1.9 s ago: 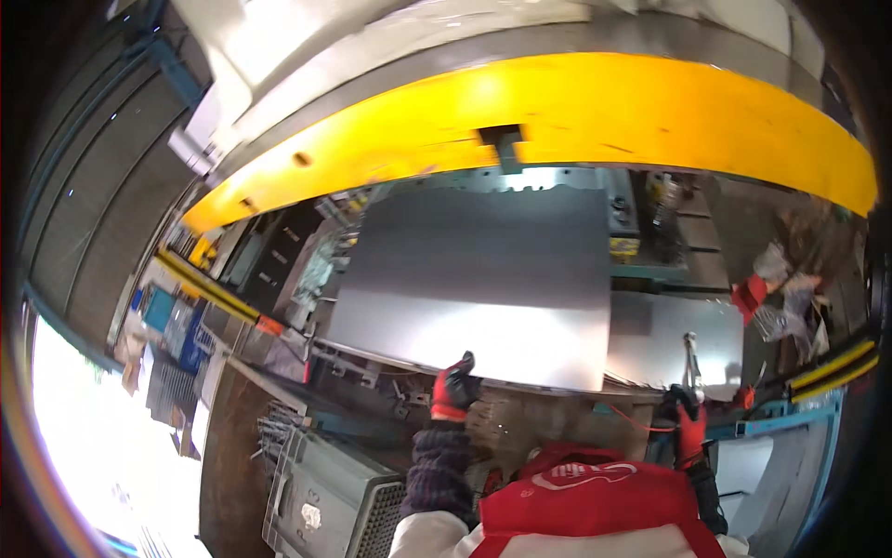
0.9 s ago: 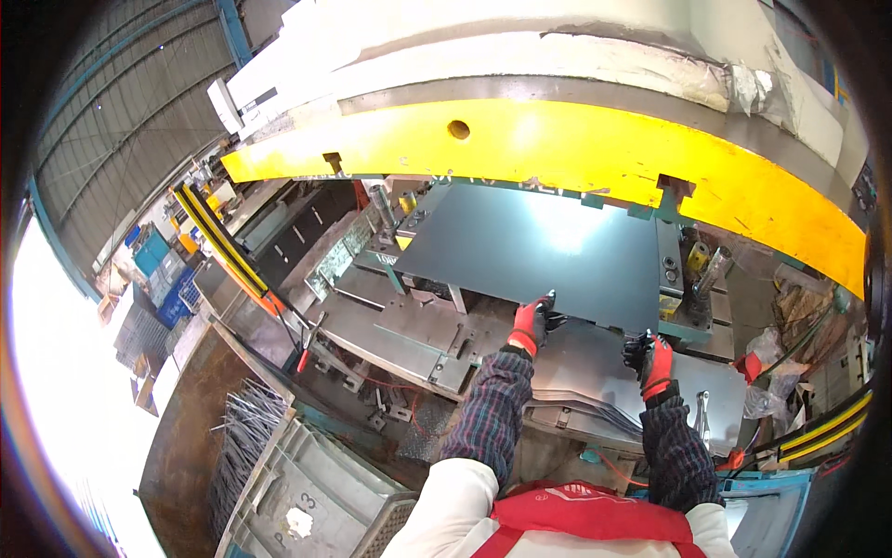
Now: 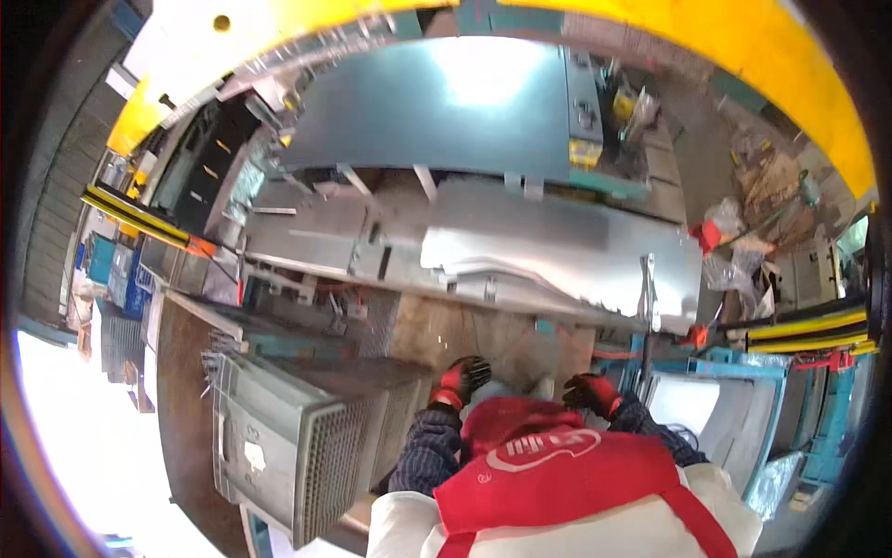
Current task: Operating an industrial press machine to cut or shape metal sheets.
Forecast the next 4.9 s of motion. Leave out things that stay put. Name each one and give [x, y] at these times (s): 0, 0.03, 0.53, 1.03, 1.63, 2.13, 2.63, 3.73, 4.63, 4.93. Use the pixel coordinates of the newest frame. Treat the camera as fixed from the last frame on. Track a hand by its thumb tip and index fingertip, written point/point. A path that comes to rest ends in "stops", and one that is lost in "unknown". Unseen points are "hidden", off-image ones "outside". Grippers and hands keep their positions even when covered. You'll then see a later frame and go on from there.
large rectangular steel sheet: [435, 114] [435, 114] [435, 114] [435, 114] [435, 114] [435, 114] [446, 122] [391, 176] [432, 159] [432, 159]
wavy-edged steel blank: hidden hidden hidden hidden hidden hidden hidden [459, 132] [504, 204] [519, 213]
long locking pliers: [648, 293] [648, 293] [648, 293] [648, 293] [655, 303] [646, 325] [653, 345] [567, 204] [663, 253] [664, 266]
left hand: [468, 359]/[480, 357] [466, 372]/[476, 370] [437, 421]/[441, 420] [455, 400]/[447, 387] [455, 376]/[450, 370] [452, 265]/[466, 258] [462, 154]/[474, 154] [452, 208]/[482, 215] [550, 336]/[559, 327] [468, 261]/[483, 244]
right hand: [576, 383]/[566, 390] [576, 392]/[568, 397] [589, 393]/[581, 395] [654, 357]/[677, 348] [645, 338]/[639, 336] [627, 369]/[619, 370] [618, 382]/[623, 379] [604, 298]/[602, 297] [614, 314]/[611, 300] [628, 310]/[624, 299]

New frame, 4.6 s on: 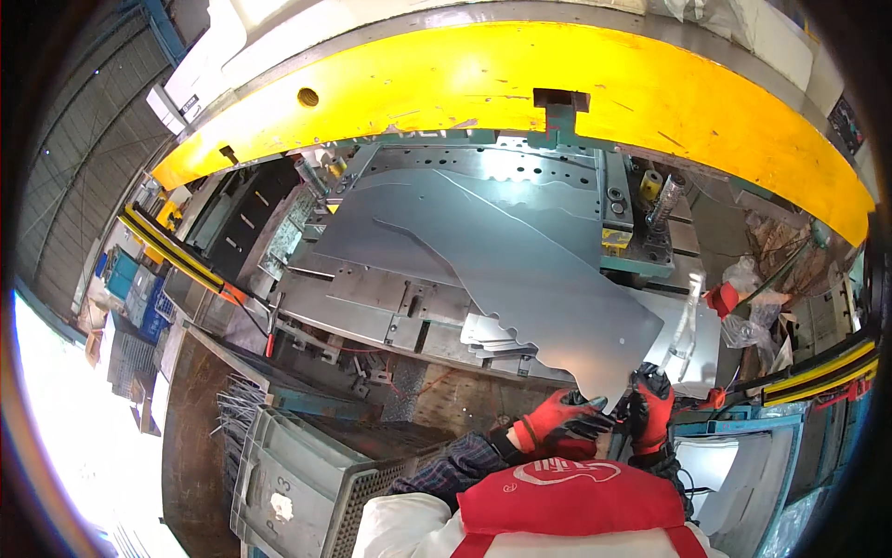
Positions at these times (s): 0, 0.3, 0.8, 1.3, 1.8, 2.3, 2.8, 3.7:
large rectangular steel sheet: [376, 240] [376, 240] [376, 240] [376, 240] [376, 240] [467, 234] [474, 188] [482, 188]
wavy-edged steel blank: [537, 286] [549, 294] [530, 366] [588, 346] [597, 324] stops
long locking pliers: [683, 332] [680, 341] [720, 361] [750, 431] [686, 429] [660, 390] [662, 397] [620, 264]
left hand: [578, 408]/[585, 400] [502, 340]/[516, 324] [516, 436]/[532, 428] [584, 404]/[591, 402] [587, 364]/[592, 383] [475, 285]/[486, 273] [511, 219]/[513, 213] [492, 255]/[486, 245]
right hand: [637, 386]/[635, 373] [650, 381]/[646, 371] [681, 409]/[687, 392] [713, 454]/[718, 442] [654, 461]/[656, 450] [631, 450]/[638, 432] [646, 456]/[641, 436] [620, 327]/[619, 310]

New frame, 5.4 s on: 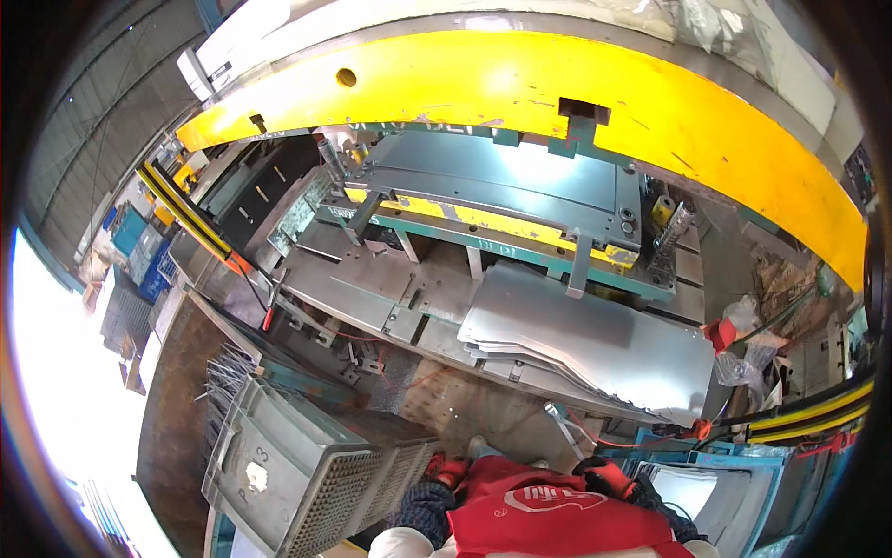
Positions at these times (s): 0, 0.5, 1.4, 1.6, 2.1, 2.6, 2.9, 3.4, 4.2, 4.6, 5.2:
long locking pliers: [569, 435] [489, 413] [466, 441] [475, 426] [573, 413] [503, 403] [490, 407] [468, 422] [511, 420] [532, 399] [581, 374]
orange air blow gun: [701, 428] [701, 428] [700, 431] [709, 445] [668, 366] [618, 305] [661, 377] [723, 426] [701, 426] stops
left hand: [473, 464]/[469, 457] [496, 408]/[509, 413] [476, 434]/[483, 432] [487, 420]/[495, 414] [551, 459]/[573, 438] [512, 420]/[521, 415] [501, 409]/[518, 391] [470, 410]/[489, 396] [523, 421]/[534, 406] [485, 414]/[497, 398] [485, 412]/[493, 397]
right hand: [582, 471]/[577, 471] [517, 470]/[523, 443] [699, 427]/[705, 422] [703, 446]/[714, 439] [647, 379]/[640, 364] [595, 320]/[585, 320] [634, 387]/[637, 376] [718, 420]/[725, 414] [547, 476]/[553, 451] [529, 459]/[533, 440] [566, 431]/[577, 407]

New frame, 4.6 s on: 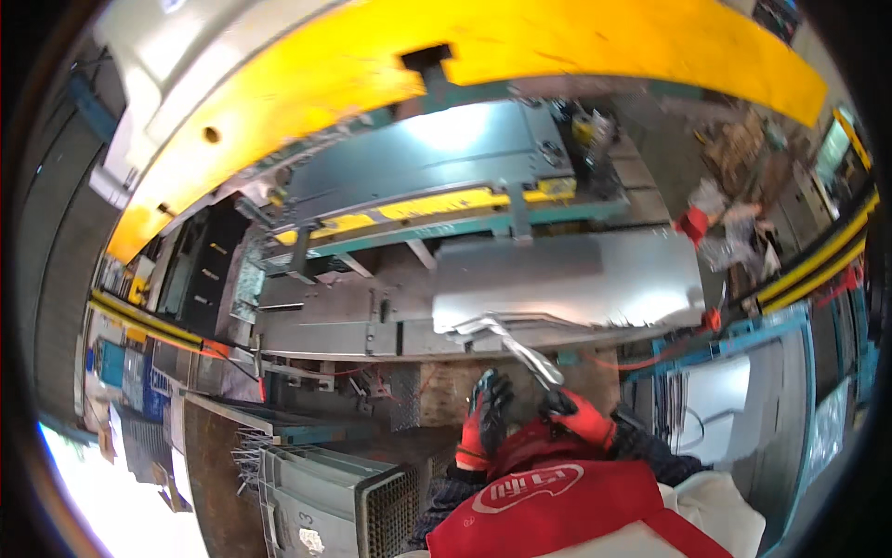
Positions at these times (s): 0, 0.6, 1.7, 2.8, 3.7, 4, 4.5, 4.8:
large rectangular steel sheet: [407, 156] [407, 156] [407, 156] [399, 157] [456, 313] [504, 351] [560, 279] [568, 282]
long locking pliers: [530, 360] [567, 316] [594, 332] [529, 152] [702, 270] [739, 297] [730, 346] [688, 357]
left hand: [490, 393]/[496, 373] [493, 390]/[494, 373] [478, 335]/[486, 322] [453, 242]/[456, 238] [458, 354]/[438, 325] [494, 401]/[478, 380] [566, 287]/[567, 283] [585, 310]/[594, 327]
right hand: [551, 418]/[548, 399] [577, 377]/[578, 350] [594, 385]/[591, 370] [549, 188]/[550, 184] [701, 350]/[693, 355] [730, 360]/[720, 353] [721, 399]/[707, 391] [687, 401]/[673, 396]

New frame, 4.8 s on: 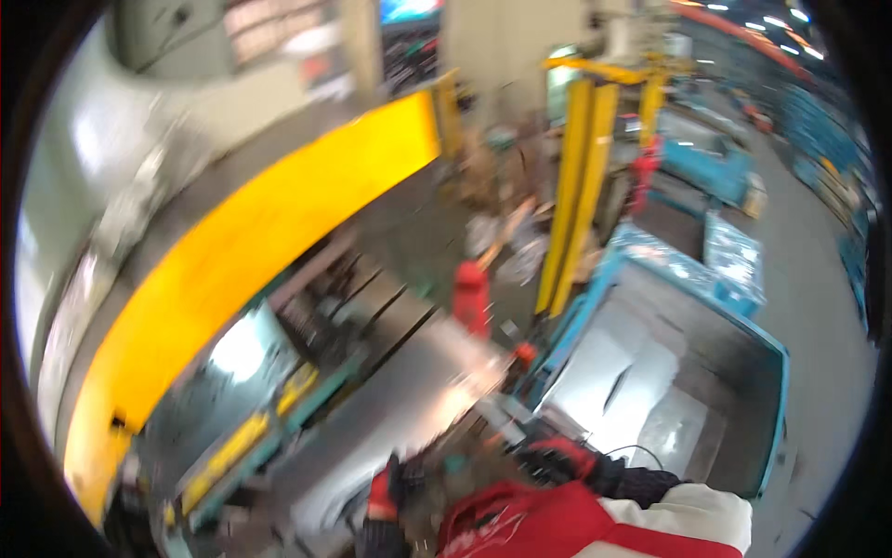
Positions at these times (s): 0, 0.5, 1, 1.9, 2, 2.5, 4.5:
long locking pliers: [505, 423] [389, 474] [392, 471] [371, 446] [350, 464] [288, 460] hidden
left hand: [394, 456]/[417, 458] [390, 477]/[392, 461] [307, 523]/[291, 521] [391, 500]/[376, 484] [390, 503]/[366, 484] [363, 517]/[356, 504] outside
right hand: [537, 451]/[522, 457] [459, 496]/[451, 476] [464, 497]/[459, 474] [426, 482]/[409, 461] [412, 483]/[393, 465] [361, 480]/[349, 471] [205, 354]/[202, 356]

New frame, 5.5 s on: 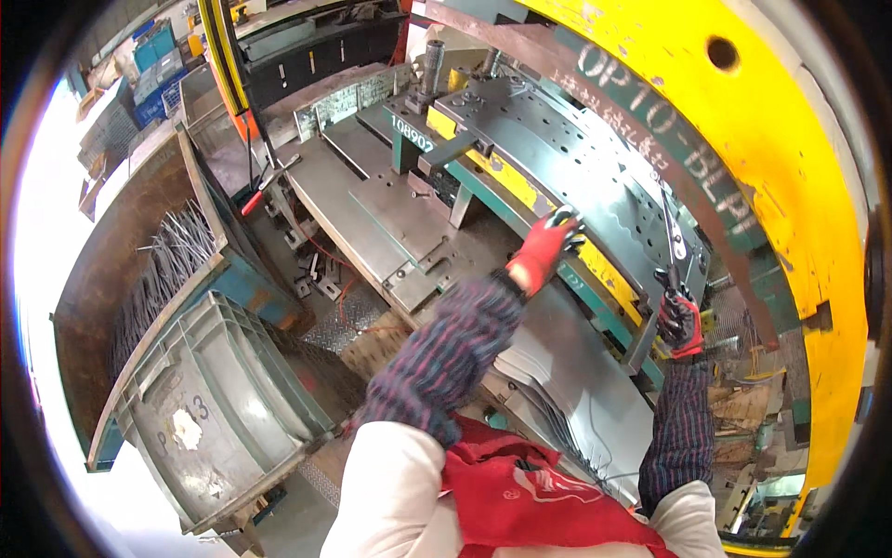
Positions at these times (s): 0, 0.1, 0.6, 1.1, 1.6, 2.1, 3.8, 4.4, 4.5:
long locking pliers: [675, 240] [672, 237] [681, 236] [686, 300] [580, 418] [537, 469] hidden hidden hidden
thin steel scrap frame: [655, 188] [655, 188] [630, 151] [645, 179] [692, 296] outside outside hidden hidden
left hand: [572, 220]/[572, 213] [597, 183]/[585, 175] [635, 146]/[641, 145] [671, 213]/[660, 180] [530, 304]/[542, 277] unknown
right hand: [671, 295]/[661, 277] [675, 298]/[664, 280] [685, 300]/[677, 291] [690, 369]/[683, 376] [610, 493]/[596, 472] [548, 530]/[541, 512] [578, 401]/[550, 392] [594, 470]/[555, 430] [579, 499]/[536, 454]

